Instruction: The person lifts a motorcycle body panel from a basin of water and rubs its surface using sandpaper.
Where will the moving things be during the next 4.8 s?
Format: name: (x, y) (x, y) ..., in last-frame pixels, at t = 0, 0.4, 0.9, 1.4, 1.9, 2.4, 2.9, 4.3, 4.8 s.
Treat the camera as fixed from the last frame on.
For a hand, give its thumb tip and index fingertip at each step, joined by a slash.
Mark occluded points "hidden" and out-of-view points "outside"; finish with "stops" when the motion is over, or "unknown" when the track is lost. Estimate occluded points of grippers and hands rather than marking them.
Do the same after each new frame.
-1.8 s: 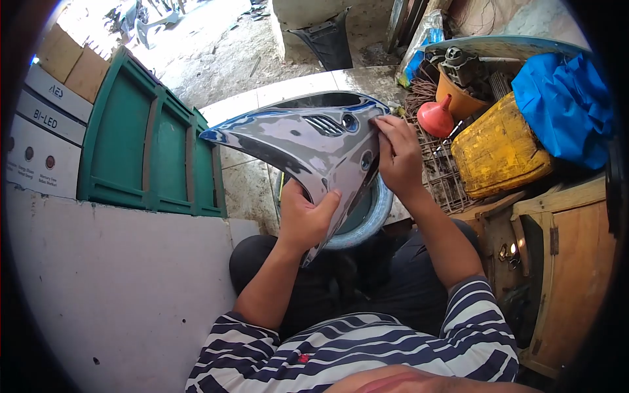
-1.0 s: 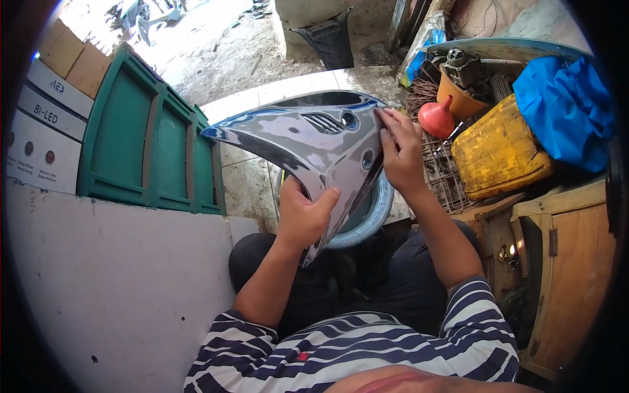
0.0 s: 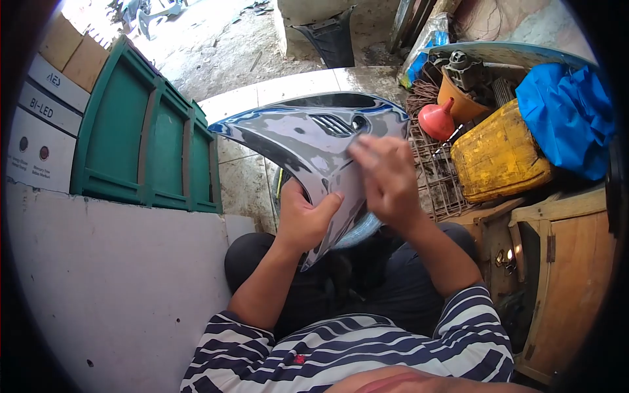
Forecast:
small grey piece of sandpaper: (352, 149) (352, 150) (349, 155) (376, 121) (378, 128) (346, 176) (361, 145) (351, 158) (351, 154)
right hand: (369, 165)/(357, 142) (367, 162)/(358, 142) (364, 164)/(351, 147) (381, 141)/(373, 121) (383, 142)/(378, 125) (363, 183)/(348, 170) (377, 158)/(366, 138) (367, 172)/(355, 151) (369, 170)/(354, 150)

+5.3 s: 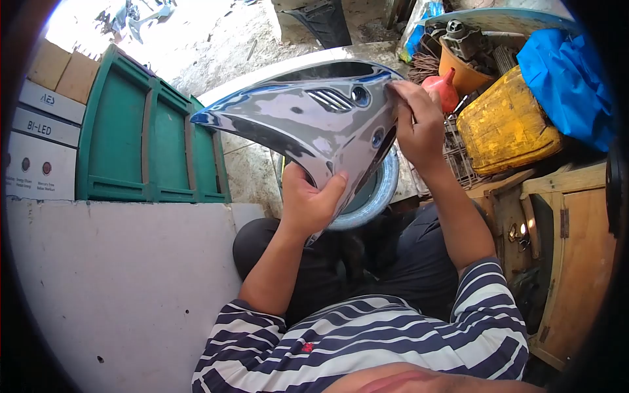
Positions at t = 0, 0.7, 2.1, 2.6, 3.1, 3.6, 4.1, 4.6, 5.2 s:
small grey piece of sandpaper: (392, 89) (388, 90) (348, 134) (365, 108) (401, 83) (386, 97) (352, 138) (348, 139) (374, 98)
right hand: (400, 105)/(387, 85) (399, 107)/(389, 84) (372, 141)/(354, 119) (385, 125)/(370, 102) (405, 103)/(395, 80) (395, 114)/(384, 91) (365, 154)/(350, 133) (363, 156)/(347, 136) (386, 115)/(375, 96)

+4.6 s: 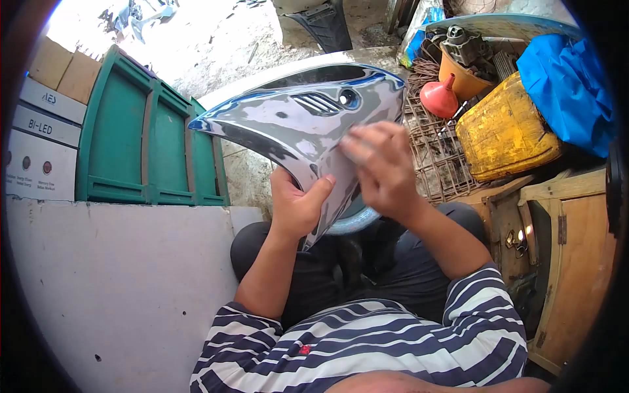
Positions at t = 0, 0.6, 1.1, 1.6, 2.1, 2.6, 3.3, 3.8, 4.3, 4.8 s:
grey and blue motorcycle body panel: (309, 126) (315, 127) (317, 128) (323, 130) (325, 131) (317, 128) (322, 131) (320, 129) stops
small grey piece of sandpaper: (346, 145) (372, 105) (385, 95) (394, 92) (384, 99) (361, 119) (388, 96) (366, 114) (350, 137) (385, 98)
right hand: (360, 162)/(345, 142) (384, 122)/(373, 102) (394, 109)/(384, 90) (402, 104)/(392, 88) (391, 114)/(383, 99) (372, 135)/(361, 119) (397, 107)/(388, 94) (378, 128)/(366, 114) (367, 145)/(354, 129) (392, 110)/(385, 96)

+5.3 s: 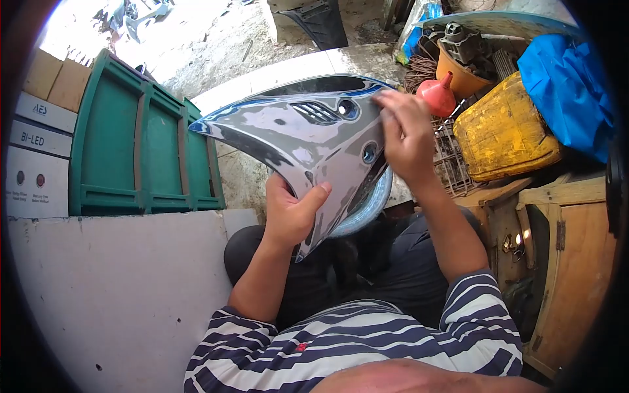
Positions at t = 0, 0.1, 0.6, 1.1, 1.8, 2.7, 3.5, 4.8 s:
small grey piece of sandpaper: (377, 100) (347, 127) (356, 120) (386, 94) (364, 120) (388, 96) (386, 98) (390, 94)
right hand: (385, 112)/(377, 99) (367, 133)/(355, 119) (370, 136)/(358, 119) (393, 110)/(383, 94) (375, 130)/(361, 116) (396, 112)/(386, 94) (388, 115)/(378, 101) (390, 117)/(380, 96)

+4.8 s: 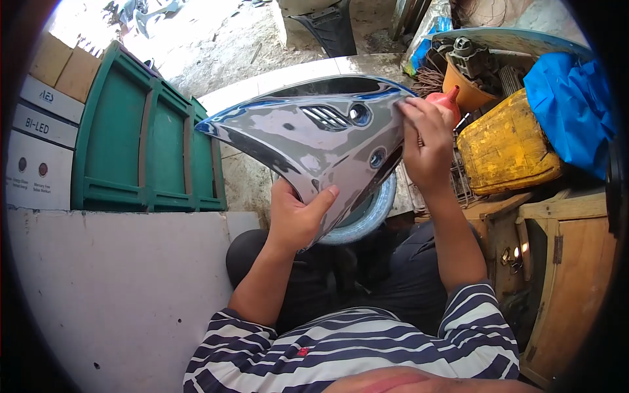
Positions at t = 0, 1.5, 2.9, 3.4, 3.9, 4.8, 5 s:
grey and blue motorcycle body panel: (318, 139) (313, 137) (318, 138) (314, 137) (302, 137) (304, 140) (311, 141)
small grey piece of sandpaper: (402, 107) (372, 136) (407, 96) (390, 111) (357, 143) (361, 136) (397, 106)
right hand: (401, 130)/(392, 109) (377, 150)/(367, 125) (403, 124)/(393, 99) (393, 136)/(387, 129) (383, 146)/(376, 141) (379, 148)/(374, 149) (401, 127)/(394, 112)

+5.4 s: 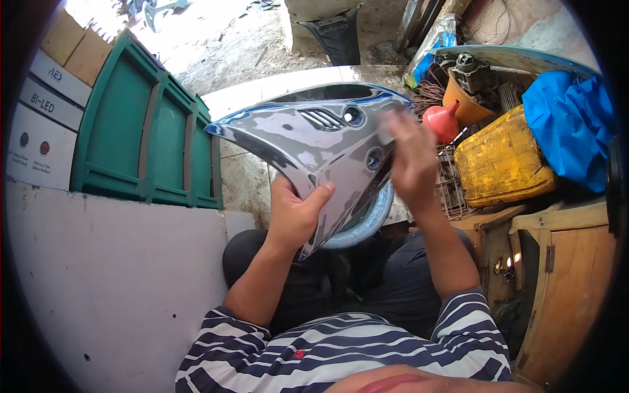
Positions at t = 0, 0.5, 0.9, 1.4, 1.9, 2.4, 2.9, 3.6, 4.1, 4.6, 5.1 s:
small grey piece of sandpaper: (389, 127) (342, 163) (345, 160) (376, 130) (394, 119) (381, 131) (345, 161) (395, 118) (384, 134) (351, 159) (371, 137)
right hand: (391, 148)/(380, 129) (367, 174)/(352, 160) (371, 169)/(359, 155) (389, 150)/(380, 134) (398, 143)/(390, 126) (386, 152)/(379, 138) (368, 170)/(358, 158) (396, 141)/(390, 126) (394, 149)/(385, 136) (376, 166)/(364, 155) (388, 153)/(378, 140)

